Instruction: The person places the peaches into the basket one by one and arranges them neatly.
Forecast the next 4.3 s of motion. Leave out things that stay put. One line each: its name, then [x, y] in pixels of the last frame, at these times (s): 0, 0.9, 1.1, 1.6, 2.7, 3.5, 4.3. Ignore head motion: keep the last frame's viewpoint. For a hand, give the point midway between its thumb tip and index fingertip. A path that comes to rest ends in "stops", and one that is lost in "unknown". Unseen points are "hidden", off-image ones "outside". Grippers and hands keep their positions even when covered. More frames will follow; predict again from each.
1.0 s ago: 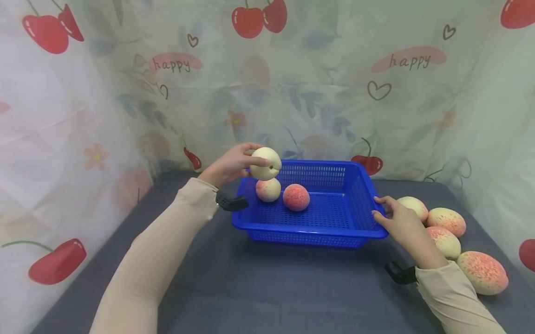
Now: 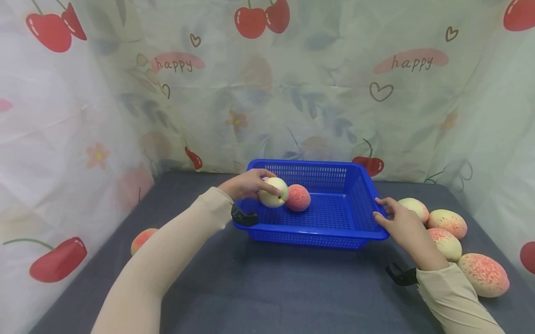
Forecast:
pale cream peach: [273, 192] [272, 205] [272, 207] [272, 212] stops
left hand: [279, 186] [279, 200] [279, 202] [277, 208] [278, 210] [279, 189] [251, 166]

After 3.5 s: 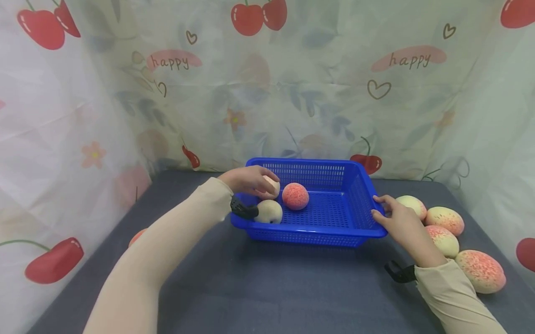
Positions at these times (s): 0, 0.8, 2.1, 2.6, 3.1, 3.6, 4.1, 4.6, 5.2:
yellow peach with red blush: [137, 238] [137, 238] [137, 238] [137, 238] [137, 238] [137, 238] [150, 246] [155, 242] [171, 210]
left hand: [277, 187] [249, 164] [173, 185] [166, 203] [167, 219] [166, 228] [164, 237] [167, 235] [180, 203]

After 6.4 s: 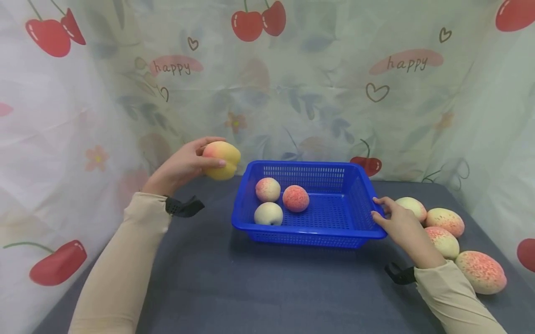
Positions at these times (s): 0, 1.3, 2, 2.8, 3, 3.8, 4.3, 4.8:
yellow peach with red blush: [221, 161] [284, 174] [297, 196] [298, 209] [297, 211] [297, 219] stops
left hand: [229, 152] [289, 168] [303, 192] [304, 206] [305, 209] [301, 223] [303, 221] [305, 220]

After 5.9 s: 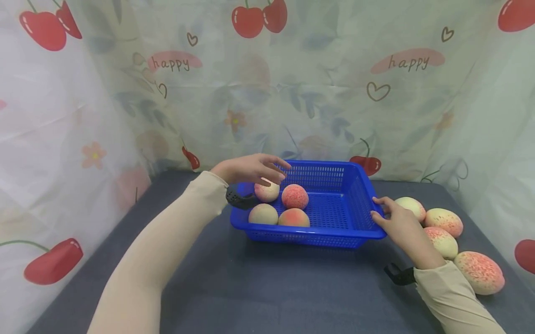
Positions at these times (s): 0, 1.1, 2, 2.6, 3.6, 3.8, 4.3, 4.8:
left hand: [287, 174] [239, 186] [242, 191] stops
right hand: [368, 204] [368, 204] [368, 204] [369, 202] [400, 178] [397, 178] [397, 180] [396, 190]

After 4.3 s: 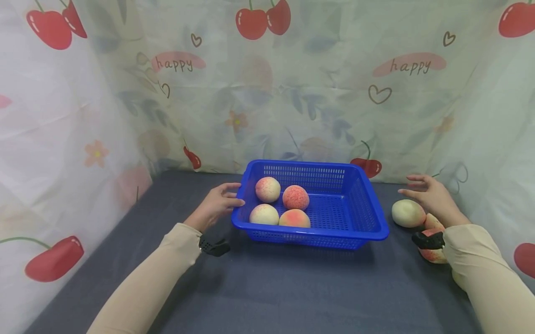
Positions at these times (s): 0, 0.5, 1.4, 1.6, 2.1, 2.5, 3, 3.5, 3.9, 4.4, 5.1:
pale cream peach with pink tip: [409, 213] [409, 213] [408, 213] [408, 213] [409, 213] [411, 200] [411, 181] [397, 167] [377, 162] [349, 165] [328, 181]
right hand: [397, 182] [396, 192] [393, 203] [393, 205] [395, 203] [398, 191] [402, 171] [391, 157] [372, 154] [343, 158] [321, 173]

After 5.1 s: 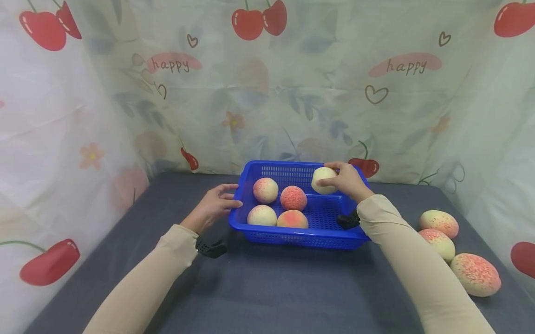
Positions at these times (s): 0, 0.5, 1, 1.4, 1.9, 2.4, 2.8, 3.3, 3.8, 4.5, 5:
pale cream peach with pink tip: [325, 181] [321, 190] [319, 196] stops
right hand: [319, 173] [313, 183] [310, 190] [310, 193] [308, 193] [309, 187] [314, 175] [335, 156] [364, 150] [402, 168] [421, 191]

